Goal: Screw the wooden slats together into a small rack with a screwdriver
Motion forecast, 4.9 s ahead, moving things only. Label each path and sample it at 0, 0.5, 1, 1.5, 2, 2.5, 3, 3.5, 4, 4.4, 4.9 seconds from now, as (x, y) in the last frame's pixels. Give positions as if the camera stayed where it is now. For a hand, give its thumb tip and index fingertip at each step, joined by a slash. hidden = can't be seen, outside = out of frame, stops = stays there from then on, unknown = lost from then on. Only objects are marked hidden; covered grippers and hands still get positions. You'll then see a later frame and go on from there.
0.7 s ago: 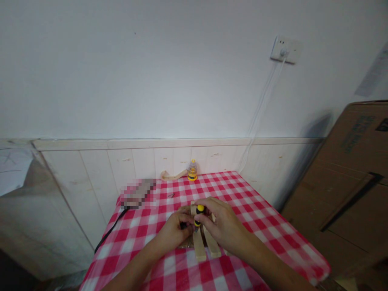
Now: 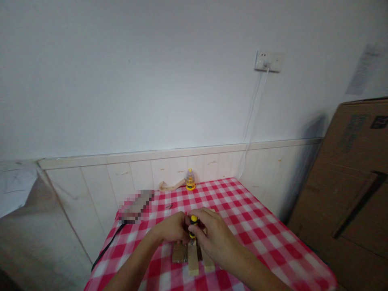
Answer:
yellow and black stubby screwdriver: (193, 226) (193, 228) (198, 220) (195, 213) (194, 214) (193, 215) (193, 215) (196, 224) (192, 229) (195, 226) (197, 223)
left hand: (187, 240)/(190, 239) (190, 244)/(193, 243) (190, 236)/(191, 232) (195, 226)/(195, 229) (195, 227)/(195, 232) (194, 227)/(193, 232) (196, 227)/(192, 233) (192, 234)/(193, 237) (191, 245)/(193, 245) (191, 244)/(193, 244) (191, 244)/(188, 235)
right hand: (193, 226)/(188, 223) (192, 226)/(186, 217) (196, 218)/(196, 215) (192, 210)/(190, 205) (196, 211)/(185, 202) (191, 214)/(190, 212) (189, 213)/(195, 212) (191, 222)/(190, 218) (193, 229)/(182, 221) (195, 227)/(189, 224) (194, 220)/(191, 216)

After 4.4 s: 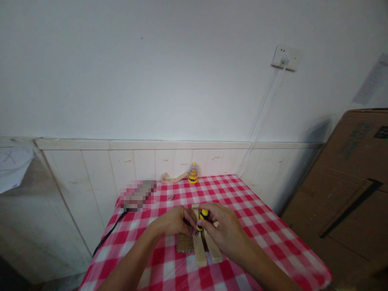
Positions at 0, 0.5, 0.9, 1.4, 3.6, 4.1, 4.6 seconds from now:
yellow and black stubby screwdriver: (202, 219) (205, 215) (204, 206) (203, 207) hidden hidden (201, 202)
left hand: (196, 236)/(197, 236) (196, 236)/(192, 227) (198, 238)/(193, 223) (196, 225)/(196, 222) unknown
right hand: (202, 219)/(197, 216) (202, 213)/(199, 209) (200, 204)/(199, 197) (200, 204)/(196, 198) unknown

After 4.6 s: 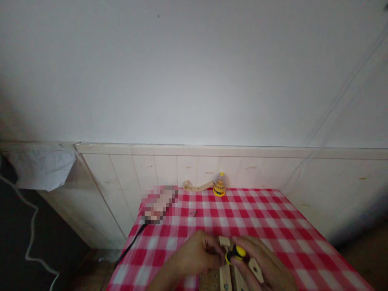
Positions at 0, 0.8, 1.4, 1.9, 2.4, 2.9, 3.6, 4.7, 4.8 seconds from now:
yellow and black stubby screwdriver: (235, 254) (229, 258) (233, 262) (232, 262) (232, 258) stops
right hand: (241, 256)/(232, 239) (230, 257)/(226, 241) (237, 258)/(228, 243) (234, 258)/(227, 244) (235, 257)/(228, 240) (236, 256)/(229, 239) (232, 257)/(227, 240) stops

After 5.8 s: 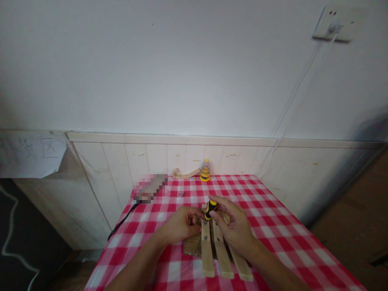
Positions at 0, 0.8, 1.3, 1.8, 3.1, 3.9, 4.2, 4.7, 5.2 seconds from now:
yellow and black stubby screwdriver: (210, 209) (210, 210) (211, 210) (212, 219) (210, 222) (211, 220) (213, 222) (210, 222) (220, 203)
left hand: (206, 232)/(207, 223) (206, 224)/(206, 226) (207, 225)/(206, 225) (204, 237)/(208, 236) (207, 239)/(209, 239) (207, 239)/(208, 238) (205, 239)/(209, 239) (206, 238)/(206, 238) (208, 235)/(202, 226)
right hand: (213, 210)/(209, 197) (213, 211)/(209, 199) (211, 210)/(211, 199) (213, 218)/(212, 206) (210, 223)/(206, 209) (208, 221)/(210, 210) (212, 222)/(212, 213) (207, 223)/(206, 211) (217, 202)/(220, 190)

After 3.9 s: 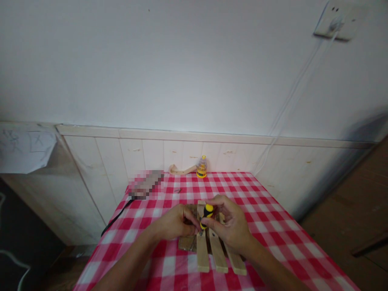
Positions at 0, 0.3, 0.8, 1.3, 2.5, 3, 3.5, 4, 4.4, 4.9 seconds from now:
yellow and black stubby screwdriver: (207, 216) (208, 217) (206, 218) (216, 199) (207, 205) (207, 206) (207, 205) (207, 206) (208, 207) (210, 211)
left hand: (202, 234)/(203, 233) (200, 234)/(204, 234) (201, 233)/(201, 233) (203, 230)/(197, 221) (203, 226)/(206, 228) (203, 227)/(207, 227) (203, 226)/(207, 226) (203, 225)/(204, 228) (202, 226)/(204, 229) (203, 226)/(209, 224)
right hand: (203, 217)/(206, 206) (207, 217)/(208, 208) (202, 219)/(202, 206) (213, 198)/(216, 187) (207, 204)/(208, 192) (208, 206)/(203, 195) (208, 205)/(206, 193) (206, 205)/(206, 195) (204, 206)/(204, 196) (211, 211)/(209, 198)

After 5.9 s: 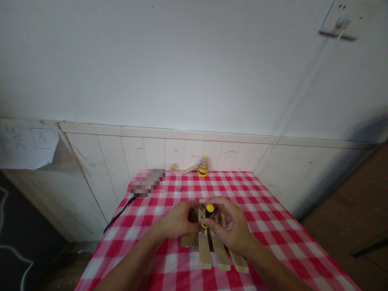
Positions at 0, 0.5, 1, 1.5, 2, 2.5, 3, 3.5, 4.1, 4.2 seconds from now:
yellow and black stubby screwdriver: (207, 216) (210, 214) (210, 213) (209, 216) (209, 214) (209, 214) (208, 214) (208, 213) (214, 200) (212, 201)
right hand: (206, 218)/(205, 204) (207, 214)/(206, 202) (208, 213)/(208, 202) (206, 216)/(202, 205) (208, 214)/(204, 201) (206, 215)/(204, 201) (210, 215)/(202, 200) (208, 215)/(204, 199) (213, 201)/(213, 185) (212, 202)/(211, 186)

